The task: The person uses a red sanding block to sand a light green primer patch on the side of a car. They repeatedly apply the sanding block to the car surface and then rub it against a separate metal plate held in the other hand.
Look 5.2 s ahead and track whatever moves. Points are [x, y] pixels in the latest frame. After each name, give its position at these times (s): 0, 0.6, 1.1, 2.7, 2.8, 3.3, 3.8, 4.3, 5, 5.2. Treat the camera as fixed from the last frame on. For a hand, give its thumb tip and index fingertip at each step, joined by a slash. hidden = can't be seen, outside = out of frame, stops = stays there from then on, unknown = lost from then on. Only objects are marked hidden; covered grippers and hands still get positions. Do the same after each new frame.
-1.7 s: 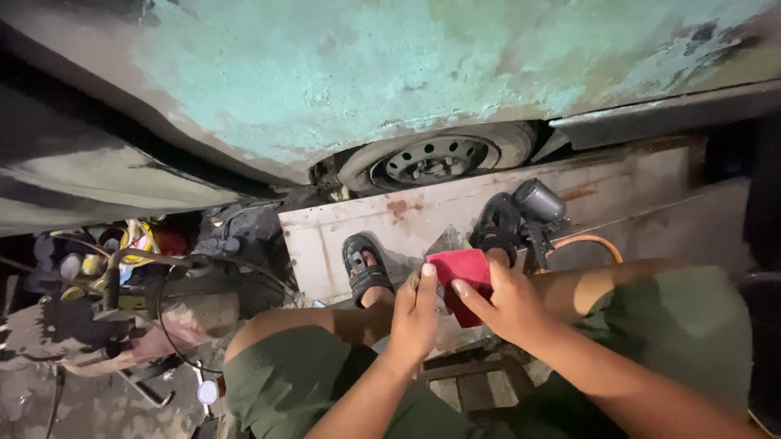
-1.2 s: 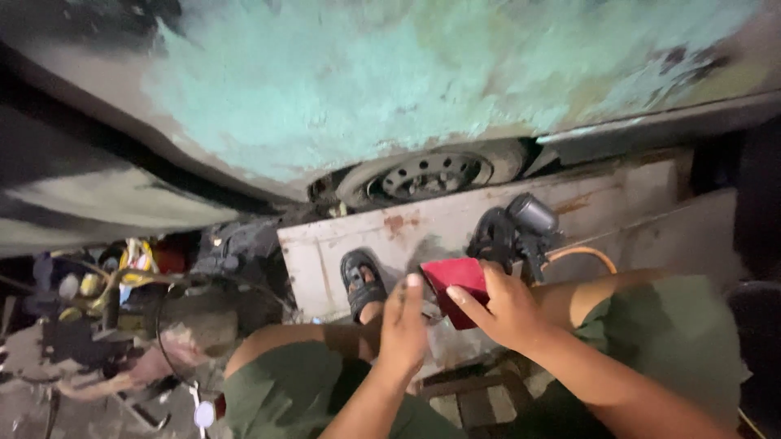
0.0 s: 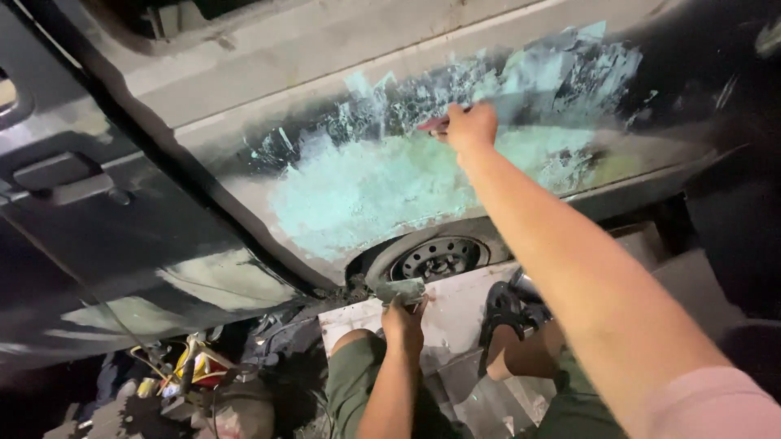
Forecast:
red rectangular plastic spreader: [437, 123] [439, 107] [468, 240] [460, 216] [454, 217] [417, 108] [436, 70] [438, 127] [439, 170] [419, 136]
gray metal scraper plate: [400, 291] [400, 212] [370, 209] [386, 240] [401, 252] [377, 175] [333, 83] [357, 142] [377, 212] [378, 184]
left hand: [410, 297]/[407, 302] [397, 215]/[398, 224] [396, 225]/[387, 218] [403, 245]/[377, 234] [391, 247]/[386, 257] [377, 193]/[369, 187] [325, 126]/[324, 78] [379, 170]/[371, 139] [384, 227]/[372, 227] [378, 199]/[365, 198]
right hand: [453, 105]/[452, 116] [433, 125]/[419, 108] [473, 253]/[474, 246] [455, 216]/[462, 215] [457, 210]/[469, 211] [432, 86]/[438, 86] [430, 85]/[416, 78] [430, 145]/[412, 132] [441, 162]/[461, 161] [426, 117]/[437, 118]

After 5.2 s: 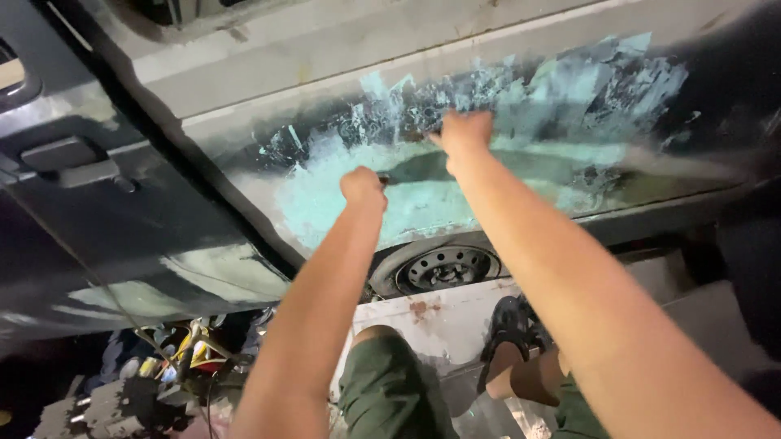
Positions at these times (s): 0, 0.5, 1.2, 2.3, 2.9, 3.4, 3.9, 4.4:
red rectangular plastic spreader: [427, 133] [471, 138] [478, 290] [478, 313] [461, 340] [477, 329] [463, 361] [485, 321]
gray metal scraper plate: [383, 179] [358, 183] [433, 296] [442, 316] [440, 303] [432, 311] [432, 312] [446, 321]
left hand: [382, 195]/[369, 193] [349, 190]/[345, 186] [413, 298]/[429, 319] [420, 304]/[426, 335] [419, 307]/[430, 336] [411, 310]/[419, 332] [396, 308]/[419, 308] [436, 312]/[438, 307]
right hand: [436, 114]/[447, 115] [466, 135]/[469, 102] [478, 273]/[488, 263] [470, 307]/[478, 273] [461, 341]/[463, 301] [475, 325]/[484, 287] [464, 363]/[458, 321] [492, 321]/[493, 315]

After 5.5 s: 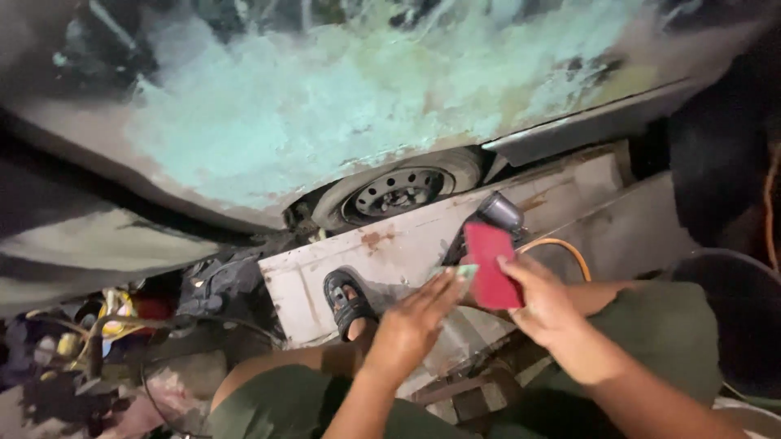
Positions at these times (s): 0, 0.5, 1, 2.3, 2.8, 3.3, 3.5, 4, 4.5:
red rectangular plastic spreader: [492, 265] [474, 287] [497, 307] [475, 283] [470, 244] [441, 281] [466, 305] [469, 269] [459, 261]
gray metal scraper plate: [454, 274] [434, 316] [399, 278] [369, 283] [456, 323] [420, 303] [380, 279] [440, 274] [431, 297]
left hand: [430, 315]/[465, 287] [429, 285]/[441, 296] [378, 298]/[376, 265] [338, 294]/[332, 274] [446, 341]/[458, 318] [396, 280]/[401, 268] [346, 275]/[357, 270] [437, 307]/[434, 271] [411, 285]/[410, 301]
right hand: [502, 262]/[491, 257] [489, 305]/[478, 289] [505, 300]/[497, 293] [488, 290]/[477, 276] [482, 239]/[477, 220] [475, 284]/[449, 275] [498, 309]/[476, 295] [478, 267]/[475, 257] [479, 270]/[464, 252]

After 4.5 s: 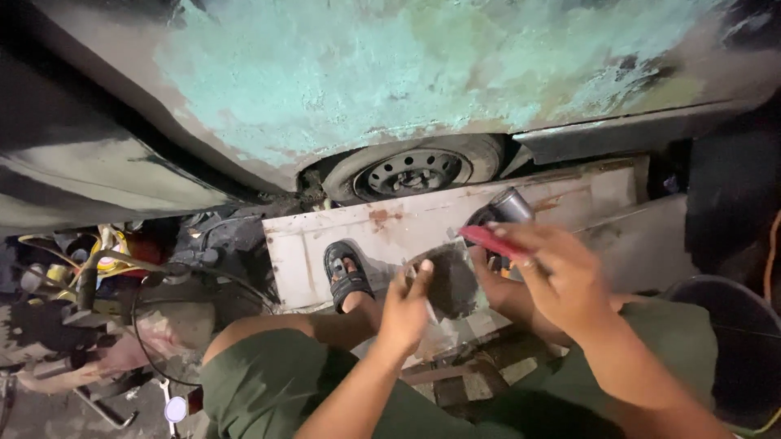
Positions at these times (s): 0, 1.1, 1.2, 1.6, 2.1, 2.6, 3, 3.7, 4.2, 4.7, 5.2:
red rectangular plastic spreader: [492, 243] [501, 225] [500, 229] [446, 264] [464, 274] [545, 233] [481, 290] [509, 257] [503, 272] [493, 282] [491, 283]
gray metal scraper plate: [448, 278] [425, 251] [418, 260] [408, 267] [434, 244] [435, 268] [446, 283] [469, 269] [426, 256] [452, 271] [456, 272]
left hand: [430, 262]/[424, 279] [422, 280]/[425, 259] [414, 259]/[413, 248] [387, 252]/[395, 242] [423, 272]/[432, 242] [417, 261]/[420, 244] [441, 283]/[448, 267] [446, 277]/[422, 249] [418, 266]/[402, 270] [451, 280]/[447, 259] [457, 286]/[454, 261]
right hand: [513, 254]/[499, 234] [508, 226]/[510, 218] [507, 232]/[510, 222] [467, 278]/[445, 266] [479, 270]/[472, 257] [563, 240]/[558, 221] [502, 280]/[477, 274] [493, 276]/[501, 257] [499, 271]/[511, 249] [492, 281]/[490, 274] [490, 289]/[493, 280]

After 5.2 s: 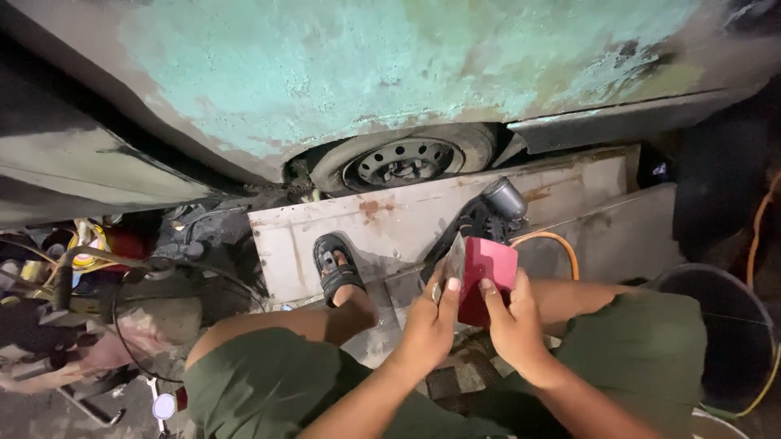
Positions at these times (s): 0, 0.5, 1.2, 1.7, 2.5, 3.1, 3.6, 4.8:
red rectangular plastic spreader: [487, 277] [487, 253] [493, 253] [523, 222] [488, 263] [542, 212] [478, 274] [473, 257]
gray metal scraper plate: [451, 267] [445, 278] [428, 251] [445, 261] [434, 251] [446, 254] [381, 239] [432, 257]
left hand: [453, 282]/[450, 255] [432, 268]/[436, 259] [430, 267]/[419, 224] [450, 275]/[452, 248] [430, 270]/[436, 230] [439, 275]/[437, 261] [357, 234]/[364, 227] [421, 262]/[427, 270]
right hand: [486, 283]/[489, 274] [503, 264]/[488, 249] [488, 253]/[493, 244] [521, 230]/[529, 215] [492, 260]/[488, 250] [543, 222]/[543, 209] [496, 284]/[481, 268] [504, 267]/[475, 247]

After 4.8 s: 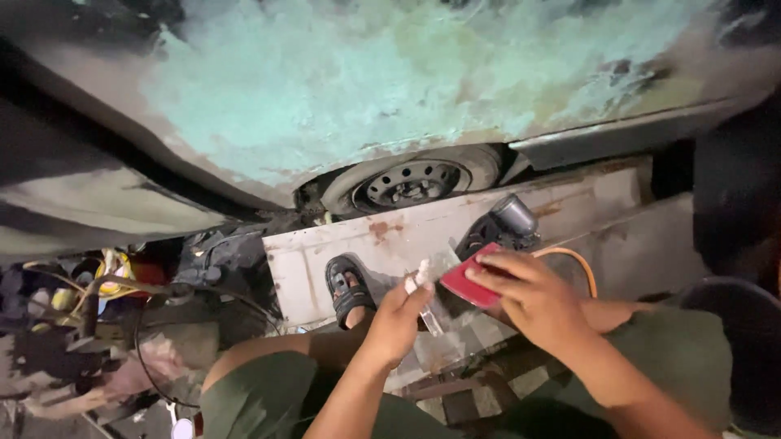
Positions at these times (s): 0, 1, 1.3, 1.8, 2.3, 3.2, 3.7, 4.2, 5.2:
red rectangular plastic spreader: [473, 277] [467, 153] [470, 134] [479, 152] [510, 118] [491, 270] [486, 239] [476, 181] [472, 144]
gray metal scraper plate: [433, 278] [344, 236] [346, 236] [346, 240] [353, 241] [394, 253] [431, 265] [403, 262] [376, 246]
left hand: [423, 283]/[429, 291] [322, 249]/[336, 241] [322, 247]/[336, 238] [325, 252]/[339, 248] [333, 247]/[345, 244] [374, 256]/[379, 249] [434, 285]/[434, 265] [385, 272]/[379, 278] [360, 251]/[356, 259]
right hand: [506, 286]/[475, 267] [466, 155]/[478, 154] [488, 138]/[485, 134] [482, 158]/[493, 153] [514, 127]/[526, 126] [494, 278]/[488, 274] [487, 246]/[491, 234] [482, 191]/[486, 185] [472, 147]/[477, 143]

